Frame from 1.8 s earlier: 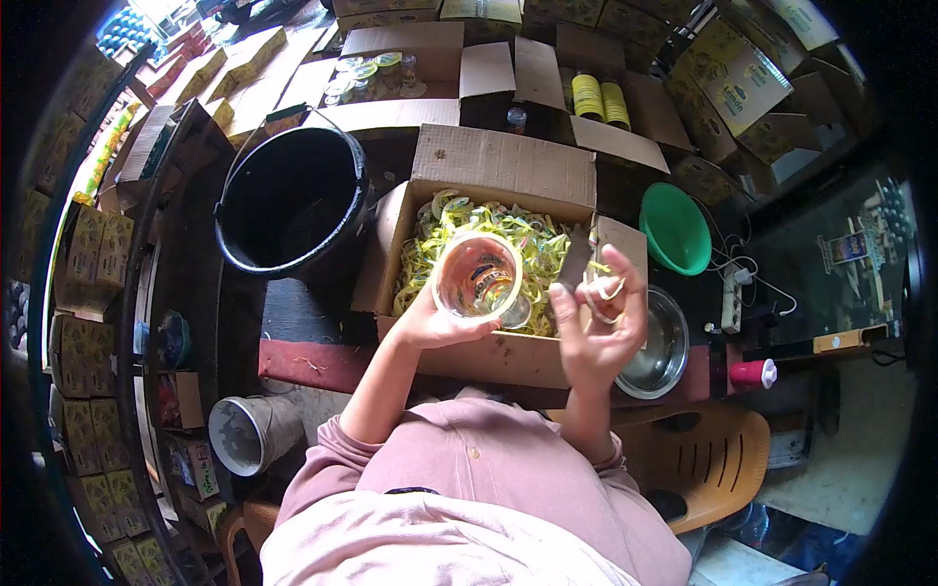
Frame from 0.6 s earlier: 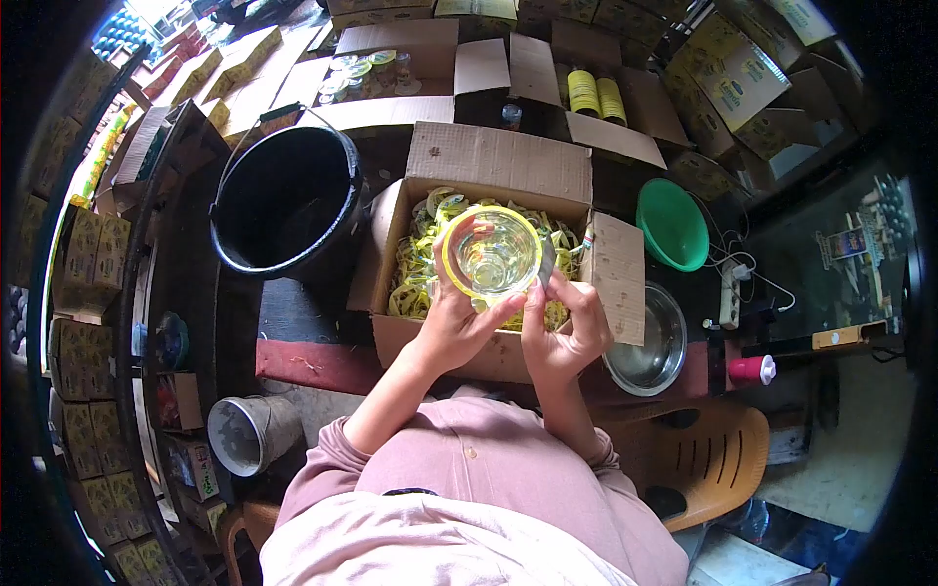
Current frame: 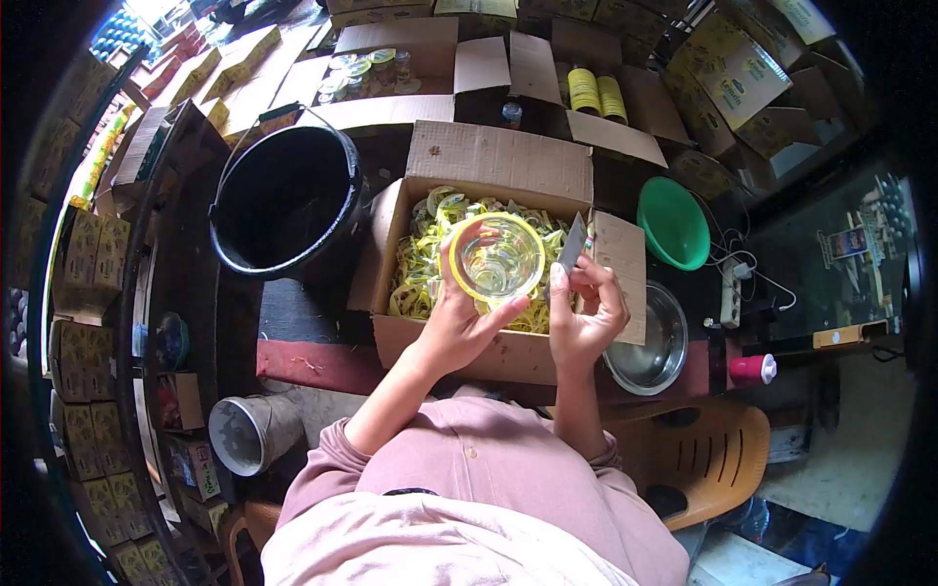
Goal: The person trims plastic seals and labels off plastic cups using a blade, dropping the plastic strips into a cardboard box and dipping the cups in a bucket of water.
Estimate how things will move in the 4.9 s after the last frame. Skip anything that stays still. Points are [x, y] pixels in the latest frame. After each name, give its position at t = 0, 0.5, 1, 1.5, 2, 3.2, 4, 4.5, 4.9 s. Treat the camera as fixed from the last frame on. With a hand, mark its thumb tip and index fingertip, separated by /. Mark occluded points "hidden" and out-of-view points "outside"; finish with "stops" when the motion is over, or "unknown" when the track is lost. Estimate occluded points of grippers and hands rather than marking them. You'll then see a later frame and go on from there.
clear plastic cup with yellow rim: [495, 259] [495, 256] [504, 259] [507, 260] [519, 272] [477, 264] [448, 245] [293, 212] [279, 214]
flat metal blade: [572, 246] [546, 263] [553, 255] [558, 263] [568, 250] [592, 297] [598, 303] stops
left hand: [526, 301]/[474, 222] [523, 296]/[471, 220] [532, 300]/[479, 226] [536, 304]/[482, 225] [537, 316]/[499, 232] [473, 254]/[466, 210] [416, 252]/[432, 230] [268, 366]/[295, 325] unknown
right hand: [559, 272]/[573, 258] [541, 283]/[552, 265] [547, 279]/[555, 261] [551, 285]/[561, 269] [560, 276]/[572, 256] [597, 307]/[614, 284] [469, 280]/[492, 241] [312, 228]/[305, 190] [308, 227]/[318, 179]

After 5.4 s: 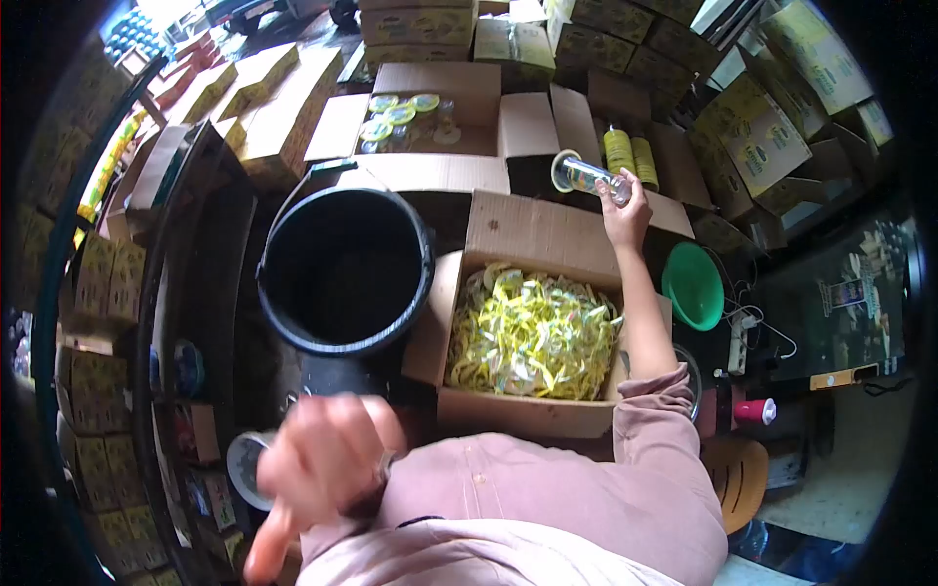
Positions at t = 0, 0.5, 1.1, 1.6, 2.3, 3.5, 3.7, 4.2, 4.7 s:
clear plastic cup with yellow rim: [591, 179] [557, 182] [549, 197] [551, 184] stops
clear plastic cup with yellow lemon seal: [447, 120] [447, 120] [447, 120] [447, 120] [445, 118] [412, 382] [356, 367] [333, 277] [330, 276]
left hand: outside/[325, 524] [289, 286]/[312, 279] [298, 273]/[319, 274] [304, 279]/[320, 276] [352, 279]/[337, 265] [384, 375]/[410, 349] [324, 364]/[343, 332] [341, 275]/[328, 259] [336, 276]/[325, 260]
right hand: [599, 182]/[621, 171] [549, 193]/[563, 173] [542, 221]/[555, 201] [584, 198]/[584, 187] [436, 115]/[448, 94] [450, 441]/[463, 427] [583, 389]/[587, 386] [640, 382]/[643, 377] [641, 387]/[646, 380]

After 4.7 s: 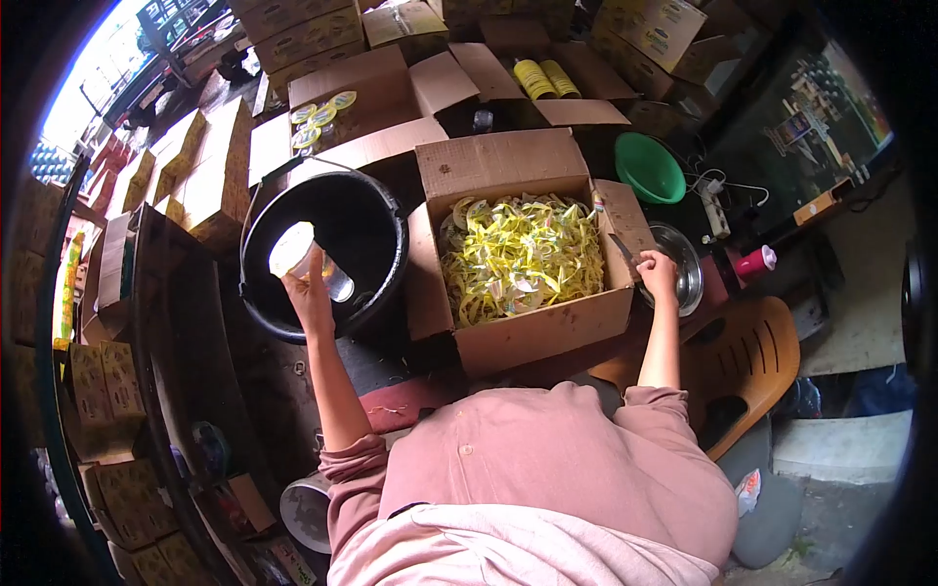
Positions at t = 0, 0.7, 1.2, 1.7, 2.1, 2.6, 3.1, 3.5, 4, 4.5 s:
flat metal blade: [626, 253] [609, 199] [307, 227] [302, 245] [311, 247] [341, 255] [329, 239] [332, 233] [340, 237] [361, 226]
clear plastic cup with yellow lemon seal: [311, 261] [318, 254] [316, 254] [322, 254] [326, 254] [328, 253] [336, 258] [339, 258] stops
left hand: [316, 253]/[301, 247] [342, 257]/[321, 243] [343, 255]/[311, 241] [349, 256]/[311, 238] [353, 257]/[313, 238] [352, 259]/[315, 238] [357, 270]/[333, 236] [361, 270]/[337, 236] stops
right hand: [640, 264]/[642, 256] [616, 218]/[615, 206] [360, 236]/[338, 221] [359, 256]/[333, 243] [376, 257]/[343, 248] [408, 260]/[373, 254] [372, 226]/[341, 245] [369, 220]/[344, 238] [376, 224]/[355, 242] [410, 199]/[387, 216]

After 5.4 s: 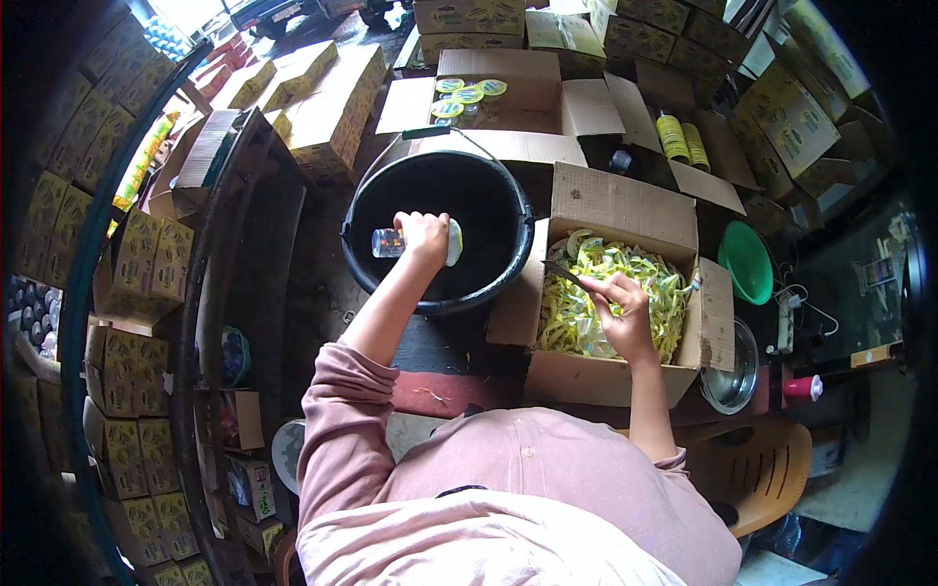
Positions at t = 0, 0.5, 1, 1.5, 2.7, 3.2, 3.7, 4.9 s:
flat metal blade: [569, 275] [588, 294] [593, 312] [607, 346] [704, 375] [705, 382] [701, 380] [684, 338]
clear plastic cup with yellow lemon seal: [418, 242] [410, 230] [406, 227] [405, 237] [417, 272] [429, 272] [430, 274] [490, 213]
left hand: [435, 258]/[439, 223] [418, 230]/[418, 217] [413, 251]/[415, 210] [414, 258]/[419, 218] [430, 286]/[399, 271] [440, 284]/[412, 271] [447, 285]/[416, 275] [502, 203]/[493, 180]
right hand: [595, 298]/[582, 280] [610, 315]/[603, 296] [615, 334]/[609, 314] [627, 367]/[624, 349] [690, 403]/[703, 385] [688, 405]/[700, 393] [685, 400]/[696, 388] [676, 350]/[683, 346]

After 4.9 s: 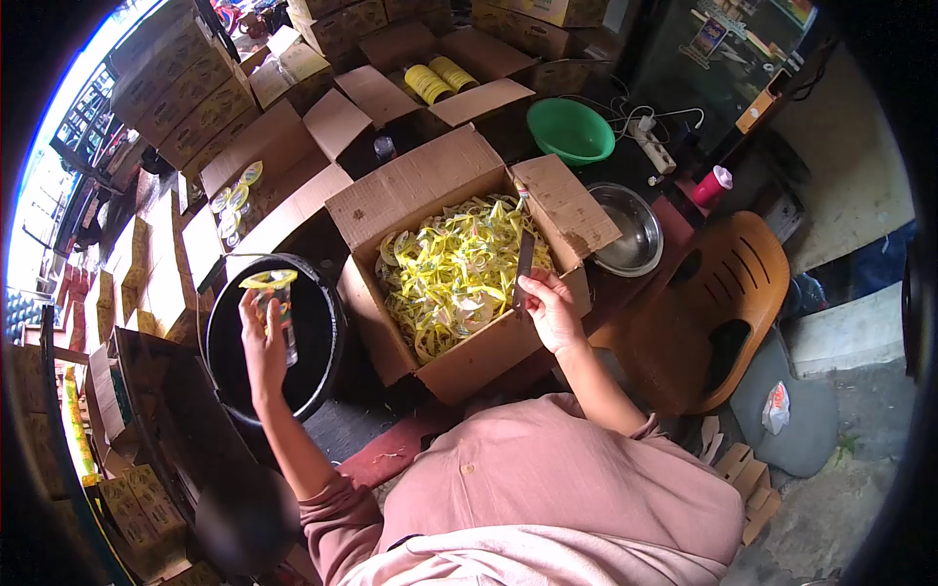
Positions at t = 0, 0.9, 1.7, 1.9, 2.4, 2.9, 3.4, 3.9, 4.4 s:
flat metal blade: [523, 265] [495, 254] [469, 251] [471, 255] [467, 266] [467, 268] [461, 268] [446, 260] [449, 279]
clear plastic cup with yellow lemon seal: [276, 314] [457, 270] [449, 275] [452, 276] [451, 282] [458, 302] [462, 300] [442, 275] [453, 311]
left hand: [274, 301]/[260, 285] [470, 304]/[425, 250] [471, 300]/[425, 251] [474, 303]/[429, 254] [483, 307]/[434, 261] [484, 316]/[465, 266] [474, 331]/[481, 273] [475, 298]/[428, 252] [471, 344]/[487, 307]
right hand: [523, 282]/[528, 272] [537, 255]/[520, 240] [512, 252]/[491, 238] [511, 256]/[489, 245] [508, 259]/[477, 239] [497, 252]/[475, 225] [489, 240]/[465, 210] [479, 245]/[447, 218] [474, 253]/[444, 225]

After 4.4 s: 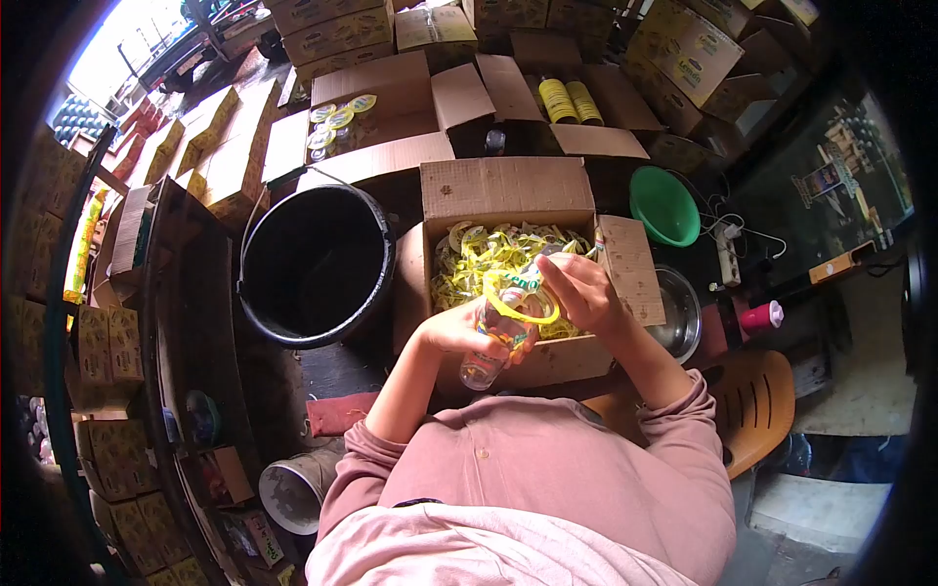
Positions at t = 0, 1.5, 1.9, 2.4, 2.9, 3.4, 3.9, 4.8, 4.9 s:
flat metal blade: [514, 296] [521, 279] [523, 279] [528, 276] [528, 281] [532, 286] [524, 286] [558, 267] [560, 266]
clear plastic cup with yellow lemon seal: [503, 324] [505, 278] [508, 277] [513, 274] [514, 285] [519, 310] [512, 310] [499, 283] [498, 266]
left hand: [504, 360]/[532, 334] [512, 310]/[492, 250] [516, 310]/[491, 248] [517, 302]/[493, 242] [522, 316]/[501, 253] [531, 342]/[544, 284] [518, 335]/[543, 320] [498, 316]/[517, 262] [503, 300]/[505, 235]
right hand: [544, 283]/[536, 250] [559, 263]/[555, 228] [556, 262]/[557, 229] [562, 259]/[563, 226] [561, 264]/[556, 230] [561, 272]/[559, 238] [557, 266]/[555, 231] [587, 281]/[555, 237] [582, 287]/[556, 251]

